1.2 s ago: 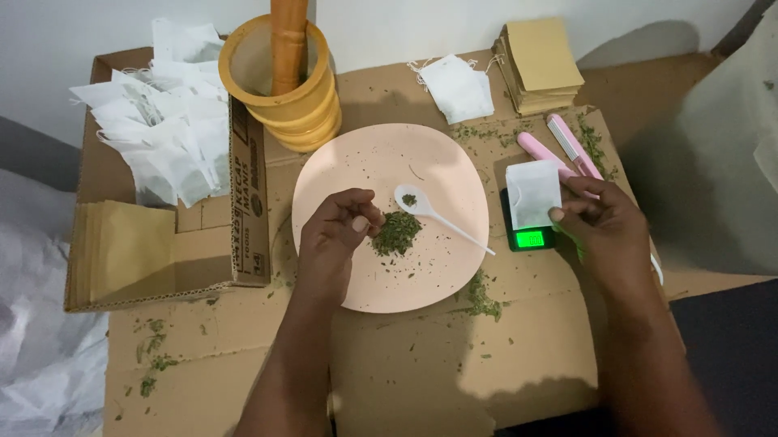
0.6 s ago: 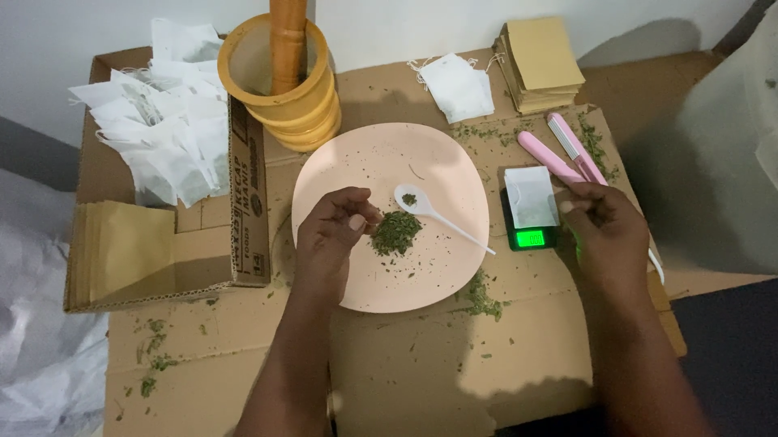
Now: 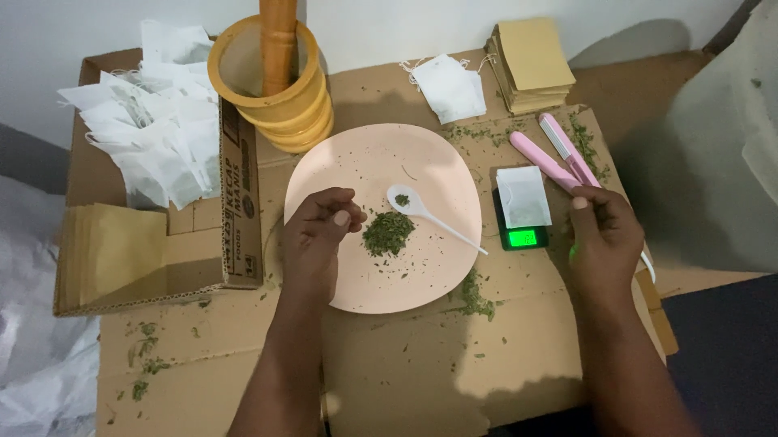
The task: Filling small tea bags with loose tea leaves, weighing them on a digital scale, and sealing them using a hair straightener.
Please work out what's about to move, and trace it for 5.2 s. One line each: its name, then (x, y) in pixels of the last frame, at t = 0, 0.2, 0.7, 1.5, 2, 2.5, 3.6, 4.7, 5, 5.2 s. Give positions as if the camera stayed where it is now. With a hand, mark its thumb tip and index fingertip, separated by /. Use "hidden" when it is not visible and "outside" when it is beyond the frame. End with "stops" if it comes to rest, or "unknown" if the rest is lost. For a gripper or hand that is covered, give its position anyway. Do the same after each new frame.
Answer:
white filled tea bag: (524, 198) (524, 198) (524, 198) (524, 198) (524, 198) (524, 198) (522, 197) (383, 218) (374, 226) (374, 229)
left hand: (344, 213)/(349, 196) (345, 213)/(350, 196) (345, 214)/(350, 197) (345, 214)/(351, 199) (345, 214)/(350, 197) (346, 214)/(351, 197) (343, 214)/(349, 195) (355, 221)/(374, 211) (373, 232)/(370, 196) (367, 229)/(373, 203)
right hand: (578, 201)/(572, 193) (580, 200)/(572, 193) (580, 201)/(571, 192) (579, 202)/(571, 195) (577, 201)/(569, 195) (578, 202)/(571, 194) (547, 201)/(554, 185) (410, 213)/(397, 208) (376, 217)/(372, 207) (371, 223)/(375, 218)

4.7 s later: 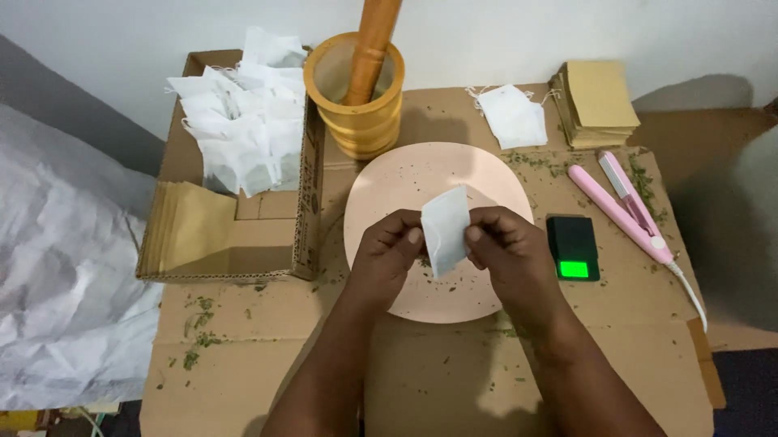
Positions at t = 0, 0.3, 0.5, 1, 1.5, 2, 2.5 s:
white filled tea bag: (445, 231) (439, 237) (437, 240) (434, 237) (419, 226) (417, 226) (423, 231)
left hand: (419, 230)/(438, 223) (440, 243)/(439, 208) (435, 239)/(442, 215) (421, 227)/(420, 223) (402, 214)/(402, 213) (402, 216)/(402, 211) (408, 220)/(408, 216)
right hand: (472, 230)/(461, 223) (442, 229)/(439, 219) (435, 235)/(440, 230) (471, 228)/(457, 220) (489, 242)/(485, 226) (588, 209)/(594, 189) (631, 246)/(636, 200)

